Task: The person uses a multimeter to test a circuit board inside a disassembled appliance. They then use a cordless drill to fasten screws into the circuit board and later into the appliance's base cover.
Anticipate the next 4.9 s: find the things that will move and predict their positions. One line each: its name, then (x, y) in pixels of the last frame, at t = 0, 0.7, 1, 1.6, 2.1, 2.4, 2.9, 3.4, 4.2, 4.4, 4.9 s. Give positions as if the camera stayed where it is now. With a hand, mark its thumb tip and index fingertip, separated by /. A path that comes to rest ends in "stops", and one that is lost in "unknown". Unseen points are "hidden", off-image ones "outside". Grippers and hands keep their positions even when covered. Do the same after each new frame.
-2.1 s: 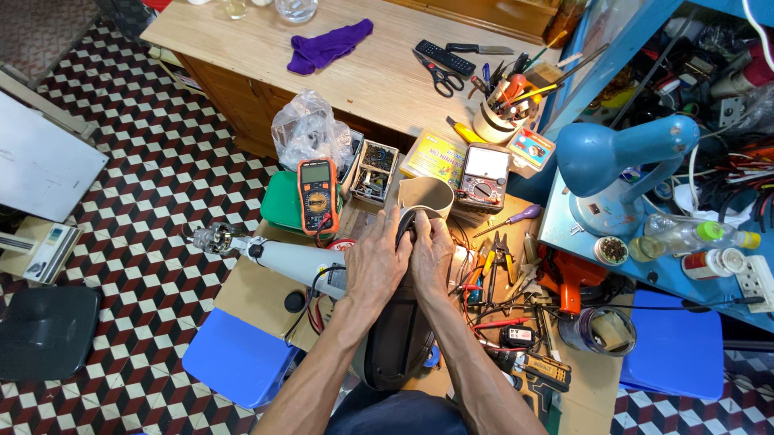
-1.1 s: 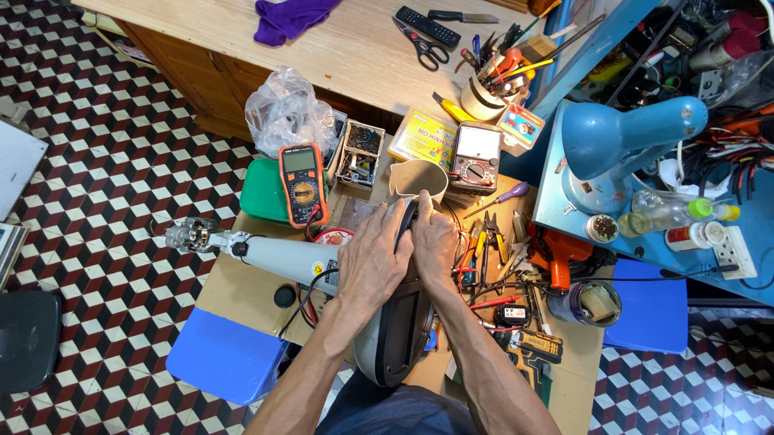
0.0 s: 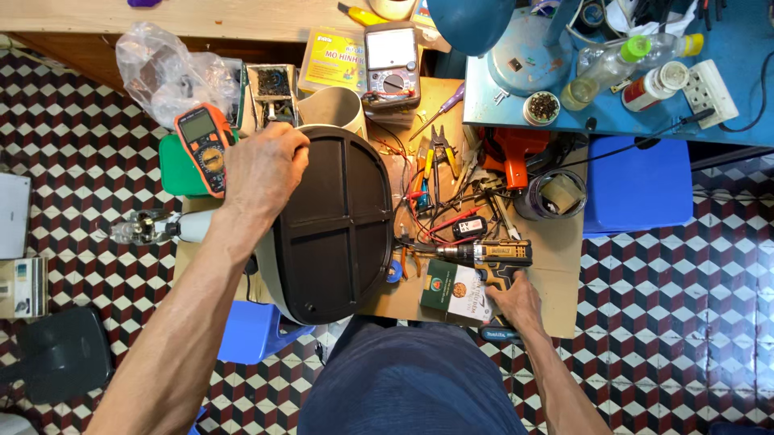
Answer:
grey fan body with black base cover: (317, 226) (304, 225) (297, 227) (300, 226) (300, 227) (297, 227) (295, 229) stops
yellow and black cordless drill: (498, 260) (499, 228) (433, 164) (403, 159) (402, 163) (396, 160) (396, 164) (401, 164) (387, 138) stops
left hand: (304, 151)/(303, 148) (298, 150)/(290, 136) (295, 153)/(272, 132) (299, 152)/(278, 130) (300, 152)/(278, 130) (300, 152)/(277, 132) (299, 153)/(276, 130) (297, 155)/(273, 134) (293, 166)/(263, 137) stops
right hand: (487, 288)/(508, 280) (504, 248)/(523, 209) (446, 188)/(438, 161) (419, 185)/(414, 173) (419, 189)/(414, 176) (414, 190)/(410, 176) (415, 192)/(410, 176) (416, 195)/(417, 181) (411, 174)/(412, 165) (410, 173)/(411, 166) (405, 178)/(408, 176)

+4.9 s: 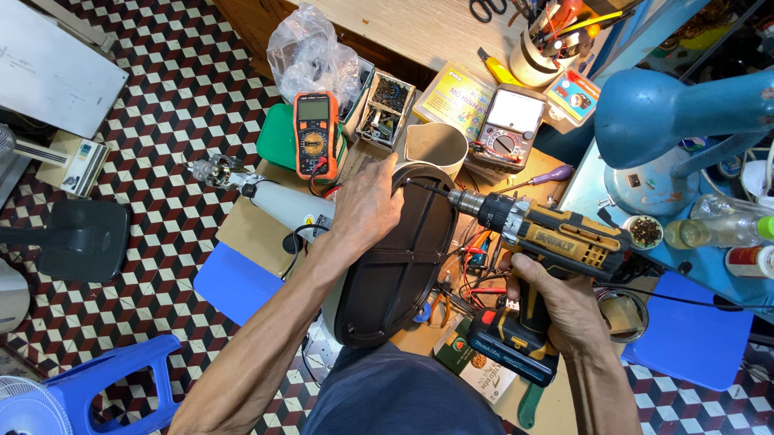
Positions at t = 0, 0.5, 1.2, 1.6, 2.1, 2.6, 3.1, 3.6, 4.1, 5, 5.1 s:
yellow and black cordless drill: (550, 248) (553, 243) (551, 237) (551, 239) (623, 332) (624, 418) (651, 421) outside outside (574, 397) (559, 403)
left hand: (399, 190)/(390, 154) (399, 190)/(392, 154) (400, 193)/(392, 156) (402, 192)/(395, 157) (459, 194)/(463, 149) (611, 202)/(607, 198) (601, 200)/(600, 198) (613, 197)/(600, 190) (574, 212)/(567, 209) (433, 305)/(431, 297) (411, 318)/(411, 307)
right hand: (515, 261)/(514, 256) (514, 263)/(518, 260) (511, 260)/(517, 253) (515, 261)/(524, 236) (581, 336)/(585, 322) (583, 418)/(596, 401) (607, 432)/(608, 409) outside/(615, 422) (623, 434)/(631, 415) (545, 418)/(544, 390) (529, 423)/(527, 390)

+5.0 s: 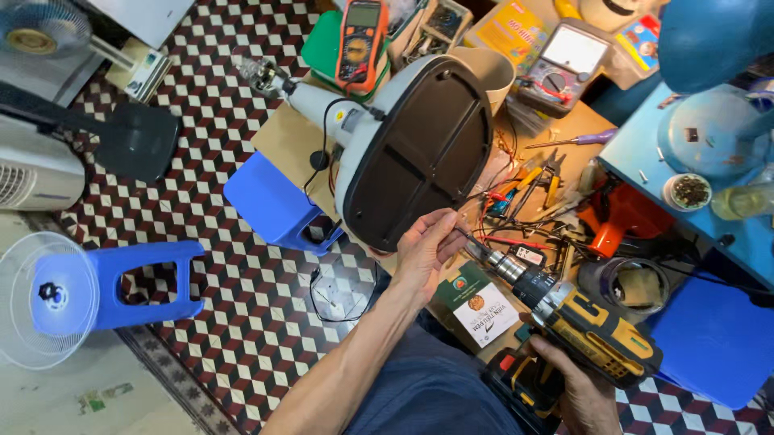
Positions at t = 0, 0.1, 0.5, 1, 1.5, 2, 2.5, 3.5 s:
yellow and black cordless drill: (571, 329) (554, 330) (493, 315) (471, 312) (467, 304) (465, 291) (460, 288) (558, 315)
small silver screw: hidden hidden (368, 222) (361, 223) (353, 216) (349, 215) hidden hidden
left hand: (446, 217)/(446, 214) (423, 223)/(425, 218) (370, 235)/(380, 227) (356, 233)/(368, 225) (357, 218)/(326, 182) (354, 219)/(323, 184) (354, 218)/(323, 183) (371, 220)/(338, 191)
right hand: (536, 342)/(541, 321) (519, 342)/(524, 317) (456, 333)/(461, 310) (434, 329)/(442, 306) (428, 315)/(433, 298) (429, 310)/(434, 301) (426, 304)/(433, 293) (521, 331)/(530, 312)

